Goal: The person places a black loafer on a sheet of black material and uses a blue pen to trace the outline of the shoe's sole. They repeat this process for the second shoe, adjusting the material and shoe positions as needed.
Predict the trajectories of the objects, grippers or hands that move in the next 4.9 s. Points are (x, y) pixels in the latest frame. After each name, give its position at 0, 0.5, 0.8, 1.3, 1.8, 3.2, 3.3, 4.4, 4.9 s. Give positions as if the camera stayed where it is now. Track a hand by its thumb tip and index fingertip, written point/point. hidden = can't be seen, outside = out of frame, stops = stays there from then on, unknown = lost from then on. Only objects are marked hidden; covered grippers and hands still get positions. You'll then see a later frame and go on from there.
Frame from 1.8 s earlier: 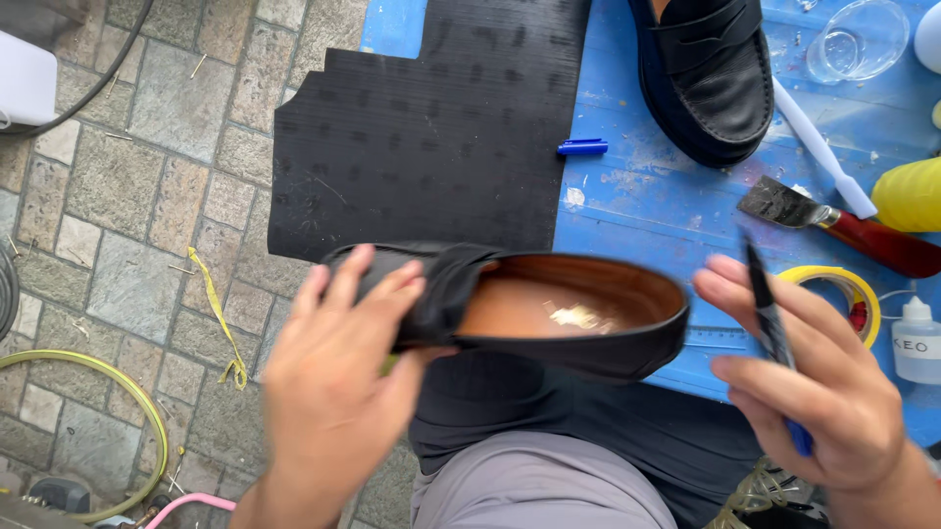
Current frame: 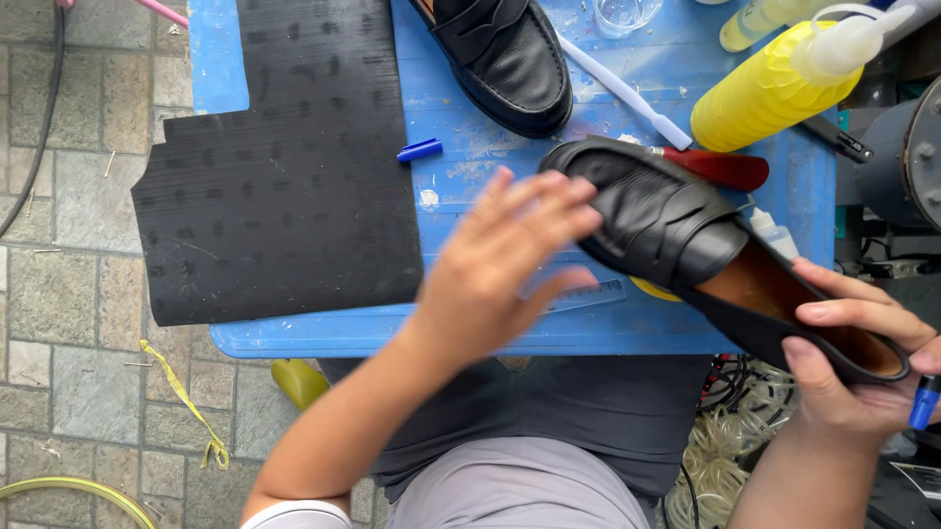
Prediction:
black leather loafer: (720, 257) (709, 244) (693, 232) stops
black leather loafer: (493, 51) (381, 77) (317, 91) (213, 115) (246, 166) (425, 108) (440, 110) (434, 95) (438, 81)
black and blue marker pen: (925, 401) (899, 390) (886, 396) (500, 125) (560, 13) (538, 22) (537, 22) (611, 60) (619, 26)
right hand: (791, 333)/(896, 329) (768, 346)/(855, 298) (780, 354)/(834, 275) (473, 199)/(452, 152) (544, 82)/(540, 60) unknown

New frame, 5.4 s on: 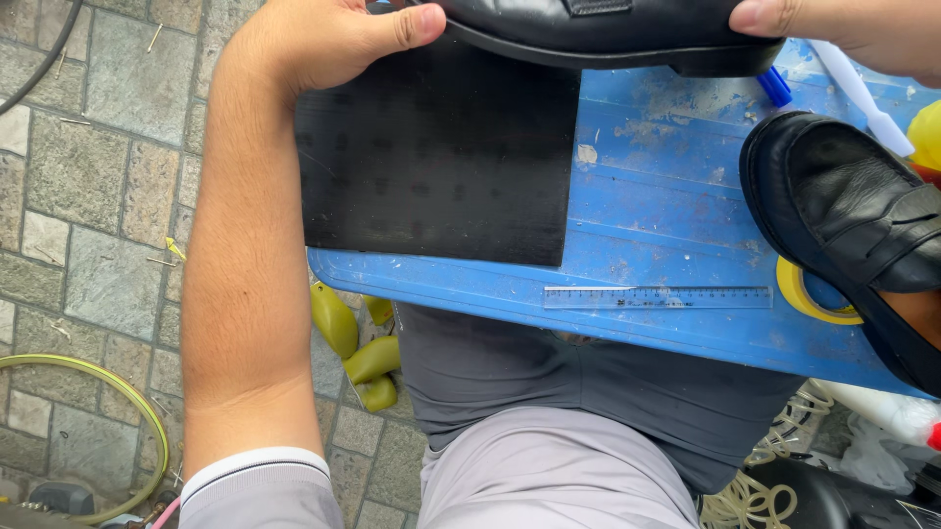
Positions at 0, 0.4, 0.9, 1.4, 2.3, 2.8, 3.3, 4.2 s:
black leather loafer: (595, 26) (607, 54) stops
black and blue marker pen: (809, 15) (809, 30) (801, 49) (785, 59) (768, 73) (768, 69) (768, 67) (771, 59)
left hand: (439, 30)/(413, 12) (434, 93)/(440, 4) (436, 97)/outside (403, 69)/outside (443, 89)/outside stops
right hand: (727, 39)/(745, 26) (717, 112)/(783, 58) (706, 125)/(778, 28) (702, 137)/(774, 23) (701, 129)/(759, 38) (702, 120)/(763, 30) (699, 124)/(759, 37) (700, 127)/(755, 42)

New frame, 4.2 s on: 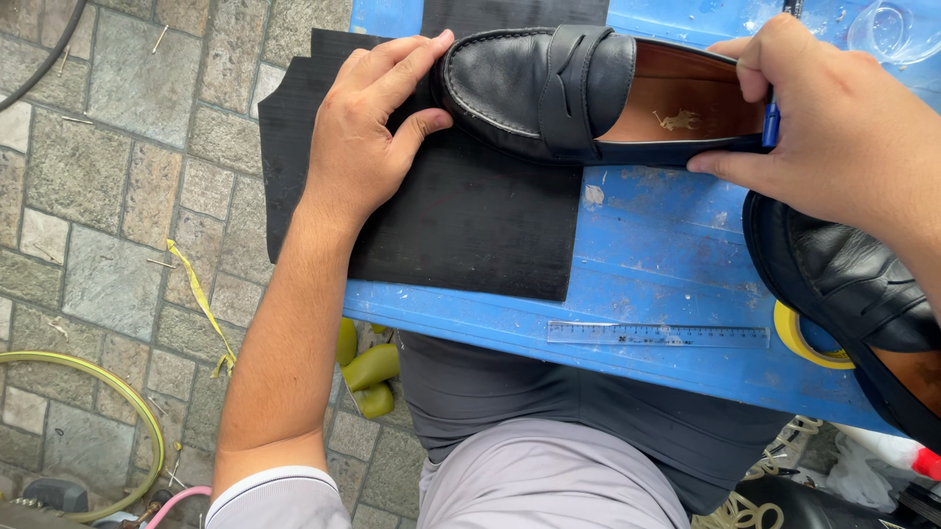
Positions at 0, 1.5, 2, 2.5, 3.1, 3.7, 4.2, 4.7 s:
black leather loafer: (612, 97) (575, 87) (580, 79) (622, 94) (617, 87) (615, 93) (616, 89) (620, 87)
black and blue marker pen: (773, 106) (630, 120) (622, 139) (718, 65) (709, 71) (706, 77) (716, 68) (738, 65)
left hand: (453, 121)/(448, 40) (611, 416)/(619, 360) (526, 116)/(552, 93) (476, 141)/(469, 8) (467, 131)/(470, 17) (465, 136)/(470, 25) (467, 134)/(469, 20) (684, 255)/(717, 178)
right hand: (702, 165)/(759, 89) (615, 153)/(598, 134) (630, 162)/(609, 141) (703, 157)/(760, 87) (705, 153)/(708, 45) (700, 158)/(703, 52) (705, 154)/(706, 37) (717, 52)/(692, 43)

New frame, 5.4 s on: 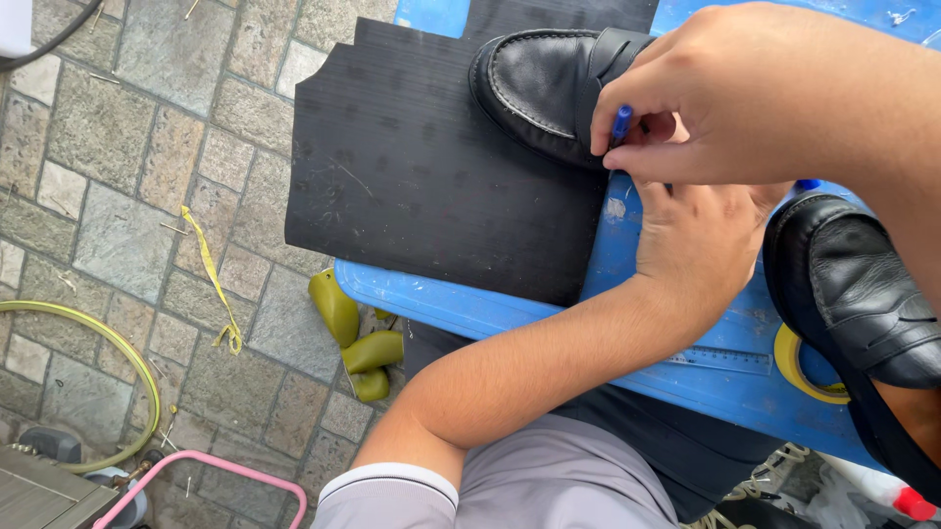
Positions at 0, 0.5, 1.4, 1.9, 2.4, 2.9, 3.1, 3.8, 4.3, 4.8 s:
black leather loafer: (588, 91) (584, 91) (584, 87) (571, 83) (550, 79) (565, 103) (583, 102) (643, 111) (640, 117) (676, 114)
black and blue marker pen: (619, 129) (612, 152) (600, 149) (590, 137) (571, 121) (552, 104) (552, 102) (545, 90) (518, 77) (507, 60)
left hand: (745, 206)/(778, 134) (751, 212)/(748, 176) (758, 225)/(754, 170) (761, 208)/(794, 135) (761, 206)/(806, 124) (770, 217)/(787, 141) (733, 222)/(720, 122) (687, 173)/(682, 94) (683, 167)/(683, 90) (685, 162)/(621, 64)
right hand: (623, 165)/(617, 144) (617, 183)/(619, 168) (606, 178)/(607, 168) (592, 171)/(586, 155) (565, 157)/(565, 136) (554, 137)/(542, 116) (556, 135)/(544, 115) (551, 123)/(538, 107) (516, 106)/(515, 81) (495, 85)/(505, 62)

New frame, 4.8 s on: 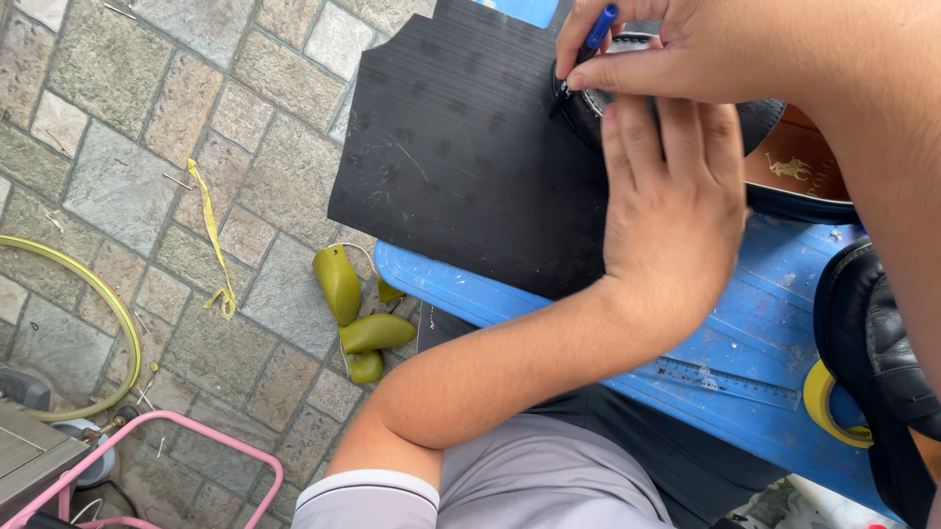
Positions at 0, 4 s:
left hand: (738, 188)/(702, 82) (688, 198)/(661, 52)

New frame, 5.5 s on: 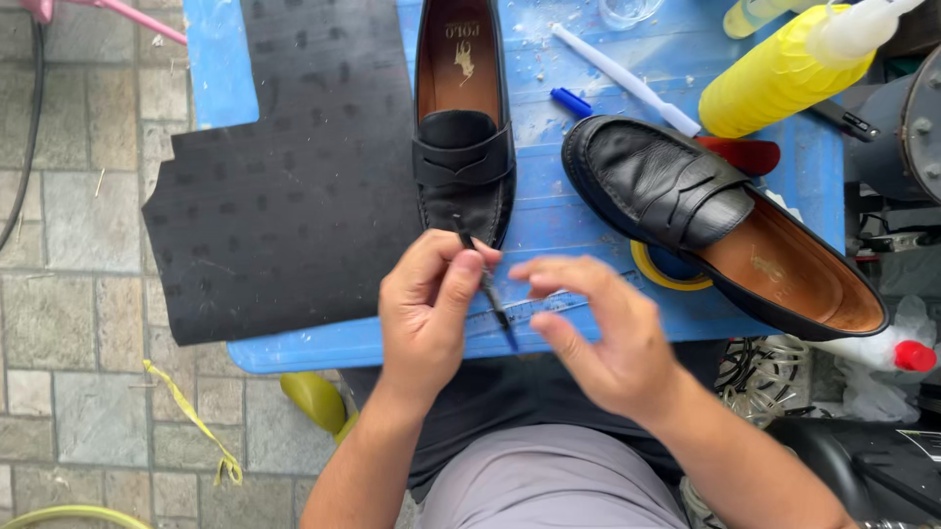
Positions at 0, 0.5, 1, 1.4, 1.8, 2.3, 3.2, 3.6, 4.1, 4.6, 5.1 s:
black leather loafer: (462, 118) (462, 118) (462, 118) (462, 118) (462, 118) (462, 118) (462, 118) (462, 118) (483, 132) (471, 128) (471, 128)
black and blue marker pen: (484, 282) (476, 287) (479, 292) (497, 296) (513, 308) (538, 313) (548, 296) (668, 161) (570, 43) (545, 99) hidden
blue pen cap: (572, 103) (576, 90) (563, 222) (568, 236) (564, 271) (561, 304) (580, 283) (739, 186) (594, 74) (553, 122) hidden
left hand: (479, 250)/(491, 264) (486, 281)/(485, 253) (491, 299)/(492, 264) (507, 304)/(506, 270) (526, 317)/(522, 282) (535, 337)/(538, 303) (554, 319)/(545, 274) (481, 217)/(401, 160) (504, 224)/(444, 163) (318, 273)/(306, 253) (361, 102)/(260, 74)
right hand: (538, 306)/(546, 274) (590, 100)/(603, 68) (578, 229)/(608, 187) (582, 246)/(603, 214) (572, 279)/(584, 250) (579, 302)/(575, 284) (573, 288)/(570, 273) (707, 189)/(704, 174) (615, 103)/(595, 58) (565, 107)/(551, 67) (451, 217)/(500, 83)

